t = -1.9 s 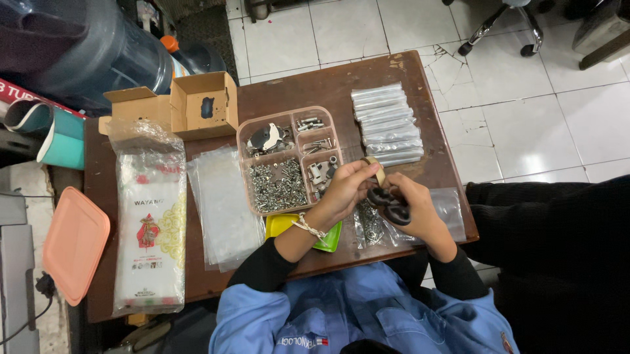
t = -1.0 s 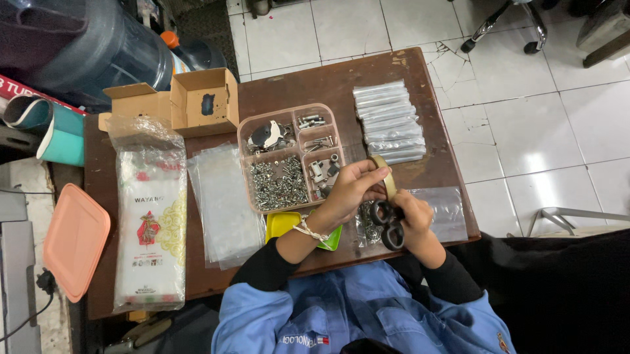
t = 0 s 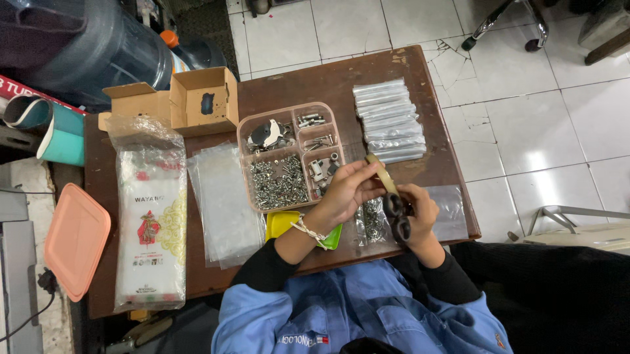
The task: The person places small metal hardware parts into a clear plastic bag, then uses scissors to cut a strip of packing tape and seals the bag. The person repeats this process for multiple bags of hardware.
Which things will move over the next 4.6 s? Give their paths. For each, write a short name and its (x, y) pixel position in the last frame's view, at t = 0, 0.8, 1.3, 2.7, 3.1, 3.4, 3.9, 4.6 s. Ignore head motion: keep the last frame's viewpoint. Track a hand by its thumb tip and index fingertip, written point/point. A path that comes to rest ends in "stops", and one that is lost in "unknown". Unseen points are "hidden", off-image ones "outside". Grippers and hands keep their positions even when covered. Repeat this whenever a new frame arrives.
black-handled scissors: (395, 208) (419, 223) (417, 224) (414, 218) (409, 216) (408, 202) (407, 172) (409, 159)
roll of clear tape: (382, 175) hidden hidden (378, 213) (373, 219) (375, 210) (385, 198) (349, 202)
left hand: (376, 164)/(382, 168) (383, 214)/(401, 212) (380, 220)/(404, 213) (378, 213)/(388, 201) (375, 209)/(377, 207) (371, 205)/(367, 204) (365, 216)/(361, 213) (358, 205)/(357, 181)
right hand: (390, 196)/(400, 187) (392, 209)/(394, 204) (392, 215)/(393, 209) (396, 212)/(390, 204) (390, 209)/(381, 205) (401, 213)/(381, 188) (387, 172)/(382, 165) (398, 165)/(402, 160)

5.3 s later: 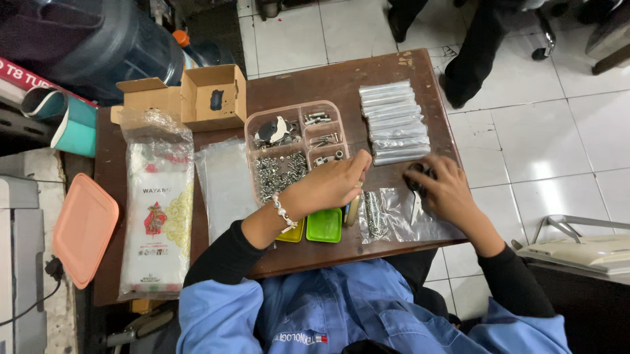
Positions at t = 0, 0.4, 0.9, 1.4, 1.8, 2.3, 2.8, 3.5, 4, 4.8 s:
black-handled scissors: (417, 187) (419, 182) (424, 181) (403, 182) (395, 185) (393, 184) (393, 186) (414, 165) (377, 150) (346, 119)
left hand: (356, 193)/(362, 173) (355, 184)/(361, 168) (356, 184)/(363, 167) (356, 183)/(361, 165) (357, 185)/(363, 165) (356, 184)/(362, 166) (357, 184)/(363, 164) (354, 186)/(364, 162) (345, 183)/(350, 154) (341, 191)/(345, 141)
right hand: (429, 191)/(407, 174) (431, 202)/(413, 183) (432, 186)/(420, 171) (414, 203)/(398, 172) (407, 203)/(390, 174) (408, 197)/(391, 174) (406, 196)/(386, 176) (390, 168)/(413, 142) (358, 155)/(372, 135) (341, 133)/(340, 119)

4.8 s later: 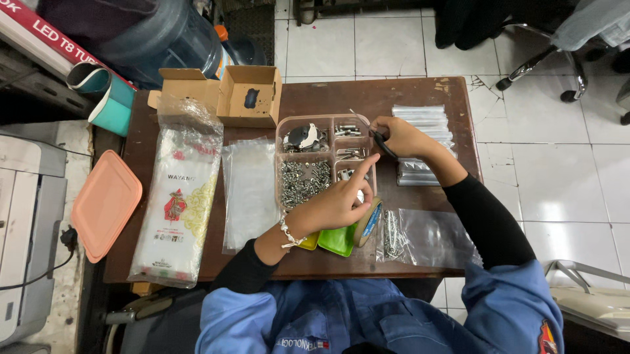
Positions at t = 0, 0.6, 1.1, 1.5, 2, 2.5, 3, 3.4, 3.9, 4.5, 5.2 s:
black-handled scissors: (376, 136) (405, 129) (426, 204) (410, 206) (427, 193) (394, 203) (396, 193) (401, 199) (418, 202) (415, 199) (430, 206)
roll of clear tape: (368, 221) (367, 223) (378, 218) (376, 220) (374, 217) (369, 219) (379, 218) (371, 207) stops
left hand: (367, 207)/(378, 159) (371, 212)/(383, 162) (382, 216)/(410, 162) (383, 214)/(413, 161) (377, 194)/(405, 154) (382, 200)/(399, 153) (385, 194)/(404, 159) (372, 179)/(400, 145) (371, 183)/(408, 150) stops
right hand: (370, 149)/(370, 135) (397, 146)/(403, 120) (425, 226)/(423, 198) (425, 224)/(414, 200) (396, 208)/(411, 187) (369, 209)/(381, 203) (372, 206)/(380, 198) (382, 217)/(385, 194) (411, 225)/(413, 197) (411, 223)/(411, 197) (432, 235)/(430, 203)

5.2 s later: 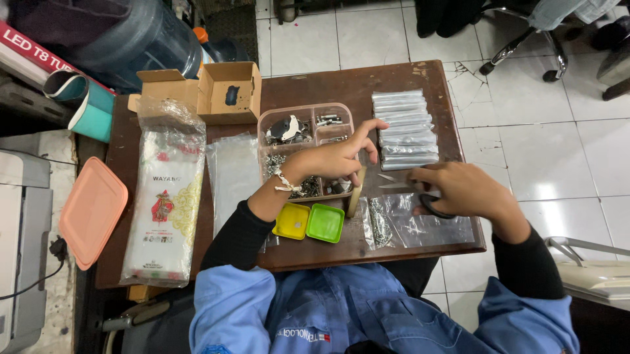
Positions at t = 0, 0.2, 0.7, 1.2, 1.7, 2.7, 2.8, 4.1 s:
black-handled scissors: (413, 187) (424, 159) (376, 166) (406, 105) (370, 95) (420, 154) (407, 171) (399, 178)
roll of clear tape: (356, 192) (357, 192) (357, 195) (360, 199) (360, 211) (358, 189) (360, 188) (368, 195)
left hand: (354, 166)/(384, 130) (354, 165)/(385, 130) (357, 168)/(387, 132) (349, 195)/(385, 157) (353, 211)/(390, 178) (351, 174)/(380, 134) (354, 173)/(380, 133) (367, 169)/(386, 134)
right hand: (417, 214)/(413, 184) (414, 178)/(415, 151) (392, 174)/(371, 155) (386, 104)/(397, 85) (353, 107)/(360, 96) (395, 158)/(406, 140) (382, 179)/(395, 158) (415, 191)/(397, 171)

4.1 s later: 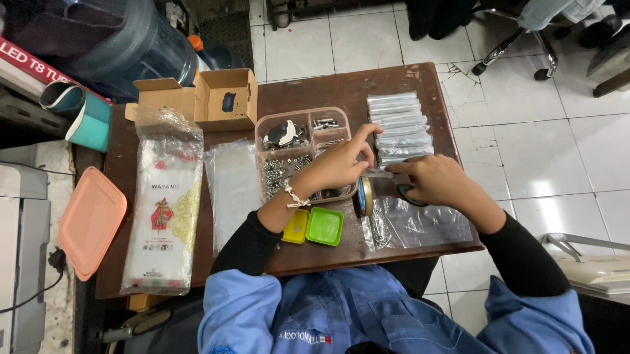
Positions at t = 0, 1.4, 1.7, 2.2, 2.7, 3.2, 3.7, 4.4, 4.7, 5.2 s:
black-handled scissors: (396, 178) (395, 180) (400, 177) (387, 188) stops
left hand: (364, 170)/(381, 135) (365, 167)/(383, 135) (370, 167)/(382, 133) (368, 172)/(380, 130) (365, 169)/(379, 131) (346, 164)/(365, 141) (339, 128)/(361, 111) (331, 120)/(351, 102) (342, 129)/(361, 116) (343, 128)/(363, 113)
right hand: (412, 191)/(393, 171) (412, 191)/(390, 171) (390, 196)/(393, 167) (368, 187)/(381, 171) (371, 183)/(383, 169) (373, 182)/(382, 167) (375, 183)/(384, 169) stops

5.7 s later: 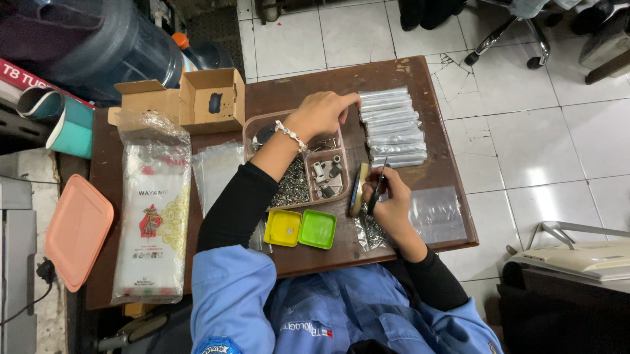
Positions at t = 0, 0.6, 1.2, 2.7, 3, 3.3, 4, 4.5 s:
black-handled scissors: (378, 188) (378, 187) (376, 189) (382, 188) (369, 190) (409, 186) (392, 185) (389, 184)
roll of clear tape: (358, 190) (358, 189) (355, 191) (355, 196) (349, 204) stops
left hand: (335, 123)/(352, 113) (338, 122)/(359, 97) (357, 191)/(358, 174) (364, 164)/(360, 162) (361, 165)/(358, 163) (360, 188)/(355, 170) (352, 201)/(360, 167) (353, 203)/(359, 167)
right hand: (363, 184)/(373, 173) (363, 184)/(373, 173) (358, 187)/(372, 174) (359, 194)/(376, 180) (351, 198)/(362, 181) (391, 198)/(401, 171) (393, 202)/(391, 176) (404, 198)/(386, 174)

